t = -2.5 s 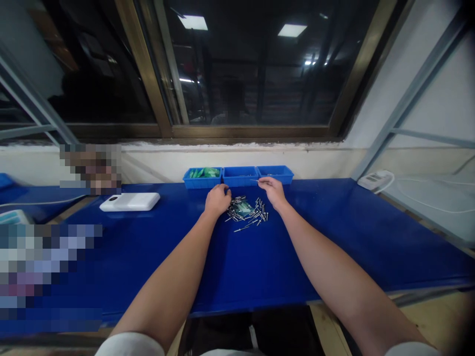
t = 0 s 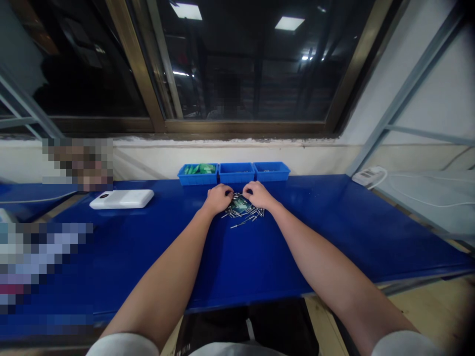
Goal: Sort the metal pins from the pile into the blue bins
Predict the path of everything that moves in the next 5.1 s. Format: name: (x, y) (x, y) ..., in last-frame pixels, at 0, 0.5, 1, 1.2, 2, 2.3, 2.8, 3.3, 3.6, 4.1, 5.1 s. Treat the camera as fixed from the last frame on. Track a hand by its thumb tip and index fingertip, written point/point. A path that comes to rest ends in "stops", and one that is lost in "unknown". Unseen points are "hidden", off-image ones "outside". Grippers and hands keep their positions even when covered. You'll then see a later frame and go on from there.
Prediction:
metal pin: hidden (245, 190) (241, 189) (242, 188) (263, 168) hidden hidden hidden hidden hidden hidden
left hand: (231, 194)/(234, 194) (241, 194)/(241, 193) (236, 187)/(235, 194) (238, 186)/(237, 193) (228, 189)/(229, 185) (229, 190)/(231, 188) (233, 193)/(239, 190) (236, 197)/(244, 195) (240, 192)/(242, 190) (241, 190)/(242, 189) (236, 188)/(238, 190)
right hand: (245, 194)/(244, 196) (248, 189)/(248, 190) (245, 189)/(245, 190) (246, 188)/(246, 189) (268, 175)/(267, 167) (264, 177)/(264, 171) (247, 196)/(248, 197) (252, 186)/(247, 184) (246, 188)/(244, 187) stops

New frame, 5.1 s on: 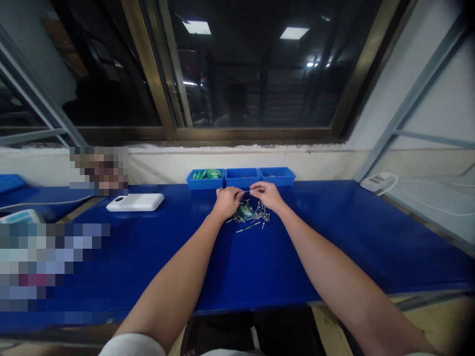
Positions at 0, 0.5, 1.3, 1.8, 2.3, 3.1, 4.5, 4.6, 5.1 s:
metal pin: (246, 191) (258, 177) hidden hidden hidden hidden hidden hidden hidden
metal pin: hidden hidden hidden (245, 200) (247, 192) (248, 190) hidden hidden hidden
left hand: (242, 192)/(244, 195) (236, 190)/(237, 188) (236, 195)/(236, 194) (242, 200)/(244, 201) (245, 192)/(248, 194) (248, 191)/(249, 191) (231, 191)/(232, 184) (231, 191)/(232, 184) (245, 198)/(239, 192)
right hand: (250, 192)/(250, 190) (264, 183)/(263, 178) (257, 189)/(259, 190) (247, 200)/(250, 203) (247, 196)/(247, 198) (247, 193)/(251, 195) (287, 179)/(290, 174) (289, 180)/(290, 175) (258, 199)/(259, 199)

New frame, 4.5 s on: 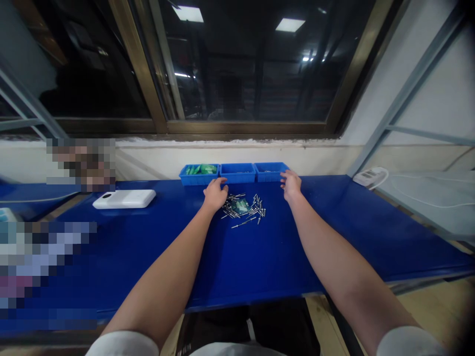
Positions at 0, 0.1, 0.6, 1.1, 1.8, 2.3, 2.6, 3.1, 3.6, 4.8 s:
metal pin: hidden hidden hidden hidden hidden (241, 186) (241, 186) (241, 186) (249, 171) hidden
left hand: (226, 187)/(227, 180) (226, 187)/(227, 180) (240, 194)/(234, 188) (241, 193)/(236, 191) (239, 191)/(238, 184) (245, 192)/(244, 191) (243, 190)/(242, 191) (241, 188)/(240, 189) (234, 185)/(231, 180) (237, 195)/(240, 195)
right hand: (282, 175)/(285, 170) (285, 175)/(286, 171) (253, 194)/(254, 195) (250, 193)/(255, 195) (251, 185)/(250, 191) (241, 186)/(248, 196) (241, 185)/(244, 189) (244, 186)/(243, 186) (251, 185)/(250, 172) (246, 192)/(247, 195)

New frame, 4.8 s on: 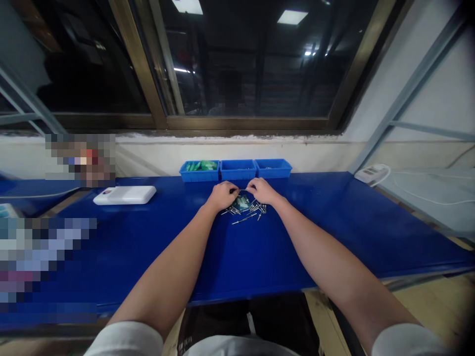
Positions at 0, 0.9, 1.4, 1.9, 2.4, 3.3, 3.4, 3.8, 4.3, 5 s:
metal pin: (243, 190) (243, 184) (243, 184) (267, 164) hidden hidden hidden hidden hidden hidden
metal pin: hidden hidden hidden hidden hidden (244, 188) (243, 187) (243, 186) (240, 182) (249, 169)
left hand: (237, 191)/(240, 191) (238, 185)/(239, 188) (238, 185)/(239, 185) (235, 188)/(236, 189) (238, 190)/(239, 186) (240, 191)/(243, 190) (240, 189)/(242, 188) (240, 186)/(241, 186) (236, 184)/(238, 185) (239, 188)/(232, 185)
right hand: (246, 188)/(247, 191) (246, 182)/(247, 185) (249, 183)/(247, 181) (267, 173)/(269, 163) (255, 185)/(249, 178) (247, 188)/(246, 190) (246, 187)/(245, 188) (246, 185)/(244, 187) (247, 184)/(245, 182) (255, 179)/(255, 168)

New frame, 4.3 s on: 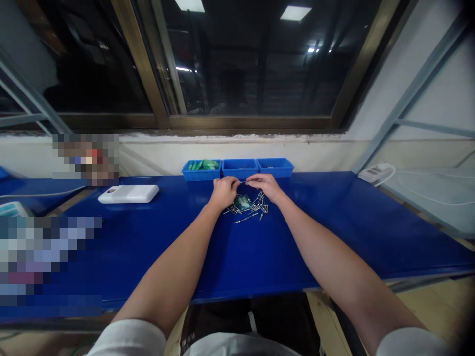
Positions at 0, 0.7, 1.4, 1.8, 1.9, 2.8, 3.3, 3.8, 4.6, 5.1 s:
pile of metal pins: (246, 205) (246, 205) (246, 205) (246, 205) (246, 205) (251, 206) (250, 204) (249, 194) (248, 199) (248, 199)
metal pin: (243, 182) (251, 169) (254, 168) (268, 167) hidden hidden hidden hidden hidden hidden
left hand: (239, 183)/(241, 185) (242, 188)/(235, 185) (243, 190)/(235, 184) (243, 190)/(236, 186) (243, 190)/(236, 186) (248, 223)/(247, 190) (256, 213)/(252, 190) (255, 197)/(249, 186) (246, 190)/(243, 187) (242, 187)/(241, 185)
right hand: (249, 184)/(247, 182) (257, 179)/(257, 167) (252, 183)/(253, 168) (264, 177)/(269, 163) (265, 177)/(270, 163) (248, 191)/(248, 188) (250, 186)/(247, 185) (258, 170)/(248, 177) (263, 187)/(256, 184) (268, 187)/(263, 182)

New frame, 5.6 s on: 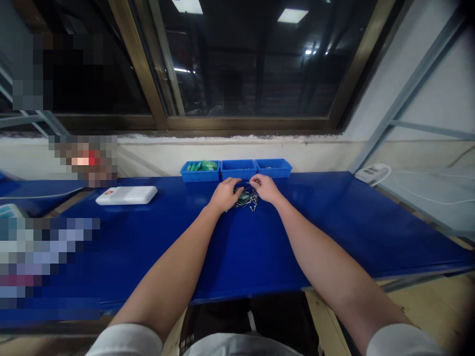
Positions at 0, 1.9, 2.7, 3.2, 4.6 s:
metal pin: hidden hidden (254, 186) (245, 184) (261, 168)
left hand: (242, 188)/(243, 181) (237, 188)/(236, 182) (239, 188)/(238, 181) (244, 185)/(246, 185) (235, 186)/(231, 177)

